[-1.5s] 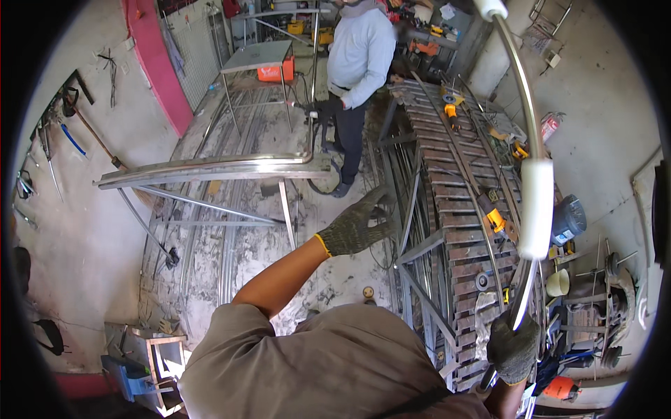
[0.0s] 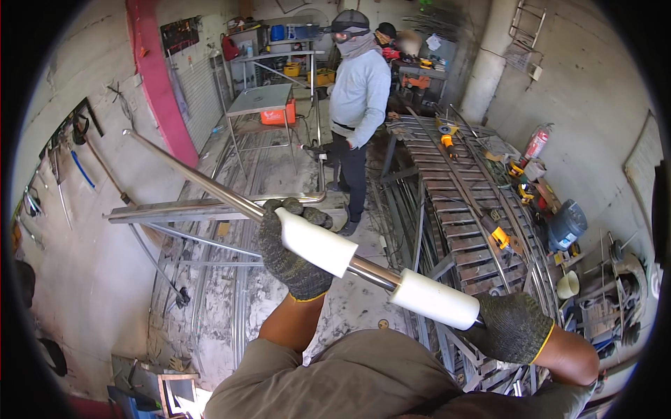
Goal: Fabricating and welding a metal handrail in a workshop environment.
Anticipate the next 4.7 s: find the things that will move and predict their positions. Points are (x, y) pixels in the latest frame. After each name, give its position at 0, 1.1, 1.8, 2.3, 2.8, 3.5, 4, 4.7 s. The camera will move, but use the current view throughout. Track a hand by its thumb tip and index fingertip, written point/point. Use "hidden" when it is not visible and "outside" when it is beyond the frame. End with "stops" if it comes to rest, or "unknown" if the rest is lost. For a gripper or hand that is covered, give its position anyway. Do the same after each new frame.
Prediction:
steel tube with white rollers: (377, 275) (450, 270) (446, 113) (421, 60) (394, 73) (408, 156) (417, 129) (478, 119)
left hand: (265, 225)/(276, 198) (358, 291)/(376, 271) (332, 140)/(370, 135) (385, 74)/(398, 55) (326, 61)/(342, 50) (345, 61)/(360, 56) (407, 53)/(419, 50) (489, 132)/(487, 129)
right hand: (466, 334)/(475, 311) (539, 212)/(538, 184) (507, 109)/(513, 74) unknown

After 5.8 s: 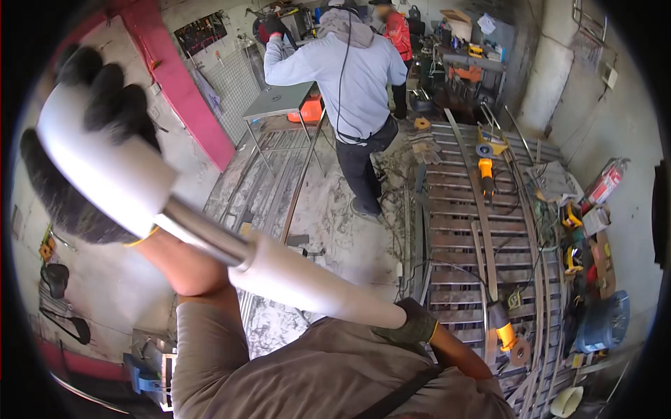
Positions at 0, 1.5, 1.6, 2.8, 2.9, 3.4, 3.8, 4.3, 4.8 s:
steel tube with white rollers: (236, 251) outside outside (272, 334) (276, 323) (333, 169) (349, 119) (337, 78) (331, 66)
right hand: (372, 332)/(380, 320) (341, 406)/(345, 394) (346, 403)/(350, 392) (437, 340)/(443, 331) (443, 331)/(448, 322) (479, 232)/(487, 228) (477, 172)/(482, 171) (436, 99)/(437, 95) (412, 74)/(415, 72)

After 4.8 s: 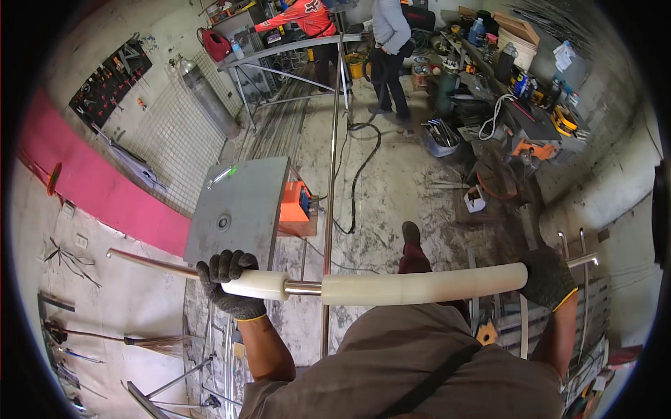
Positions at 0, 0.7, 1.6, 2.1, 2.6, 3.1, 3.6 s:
steel tube with white rollers: (338, 290) (374, 82) (354, 27) (363, 30) (370, 26) (360, 21) (356, 23)
left hand: (199, 262)/(216, 281) (258, 95)/(271, 103) (287, 41)/(292, 45) (307, 31)/(312, 35) (322, 27)/(329, 29) (310, 25)/(315, 27) (313, 10)/(318, 14)
right hand: (516, 280)/(521, 270) (504, 101)/(503, 94) (494, 35)/(497, 34) (490, 37)/(491, 35) (467, 27)/(471, 26) (446, 24)/(449, 23) (436, 40)/(437, 37)

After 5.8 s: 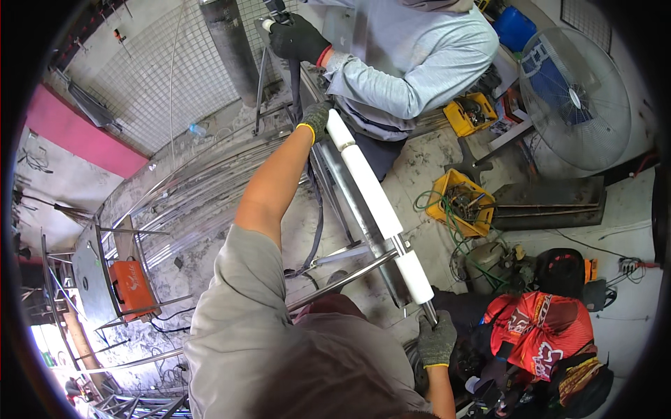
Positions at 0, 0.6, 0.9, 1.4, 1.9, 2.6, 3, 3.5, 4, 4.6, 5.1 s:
steel tube with white rollers: (362, 176) (369, 142) (369, 152) (345, 130) (356, 138) (354, 150) (357, 152) (355, 155) (351, 155) (357, 160) (355, 162)
long bent steel handrail tube: (178, 353) (178, 353) (178, 353) (178, 353) (178, 353) (178, 353) (178, 353) (235, 317) (242, 320) (240, 328) (237, 329)
left hand: (364, 136)/(364, 118) (379, 144)/(377, 149) (368, 196)/(360, 184) (349, 235)/(360, 227) (384, 227)/(389, 230) (380, 235)/(362, 242) (406, 241)/(381, 242) (392, 249)/(380, 243) (394, 254)/(383, 253) (392, 267)/(380, 265) (390, 268)/(379, 265)
right hand: (427, 323)/(438, 322) (409, 258)/(421, 261) (395, 253)/(396, 242) (348, 238)/(353, 238) (389, 223)/(384, 221) (375, 210)/(365, 214) (373, 209)/(370, 214) (376, 226)/(372, 228) (375, 230)/(371, 233) (382, 238)/(377, 241) (382, 240)/(378, 241)

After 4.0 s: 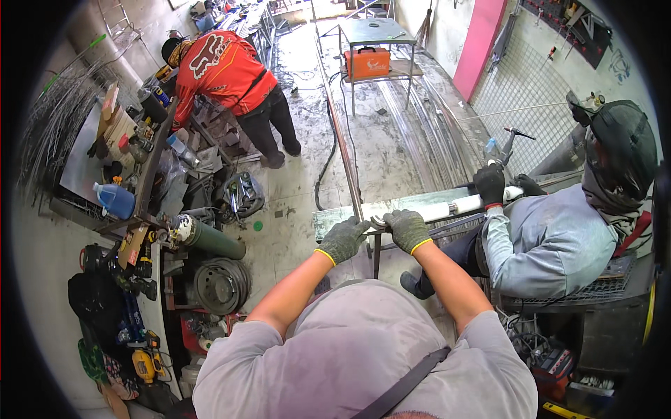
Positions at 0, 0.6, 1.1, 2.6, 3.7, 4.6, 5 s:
long bent steel handrail tube: (332, 110) (326, 108) (325, 106) (325, 108) (322, 105) (318, 90) (322, 93)
left hand: (365, 236)/(369, 226) (354, 233)/(358, 221) (353, 230)/(358, 219) (360, 231)/(359, 217) (363, 240)/(361, 216) (365, 235)/(362, 215) (362, 234)/(361, 215)
right hand: (391, 226)/(389, 221) (382, 229)/(380, 224) (381, 228)/(381, 224) (377, 237)/(374, 228) (379, 236)/(378, 236) (384, 238)/(379, 231) (381, 235)/(378, 230)

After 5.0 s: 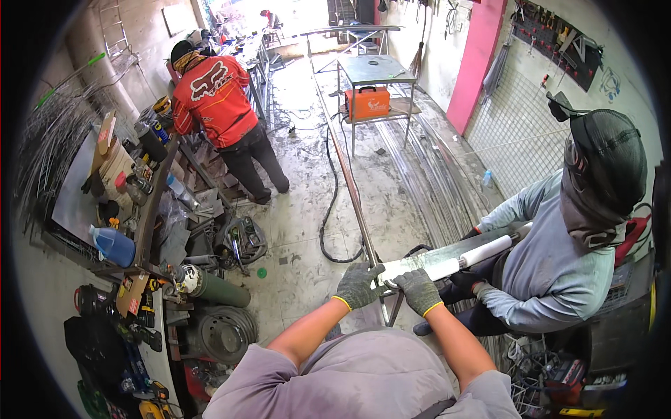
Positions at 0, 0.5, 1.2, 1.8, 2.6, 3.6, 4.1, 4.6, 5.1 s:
long bent steel handrail tube: (335, 141) (336, 153) (345, 169) (342, 167) (345, 169) (340, 160) (341, 159) (341, 162) (341, 167)
left hand: (384, 288)/(381, 269) (384, 291)/(383, 269) (381, 288)/(379, 267) (382, 287)/(371, 248) (384, 286)/(381, 257) (377, 282)/(377, 261) (377, 281)/(375, 262) (374, 284)/(377, 264) (371, 257)/(365, 248)

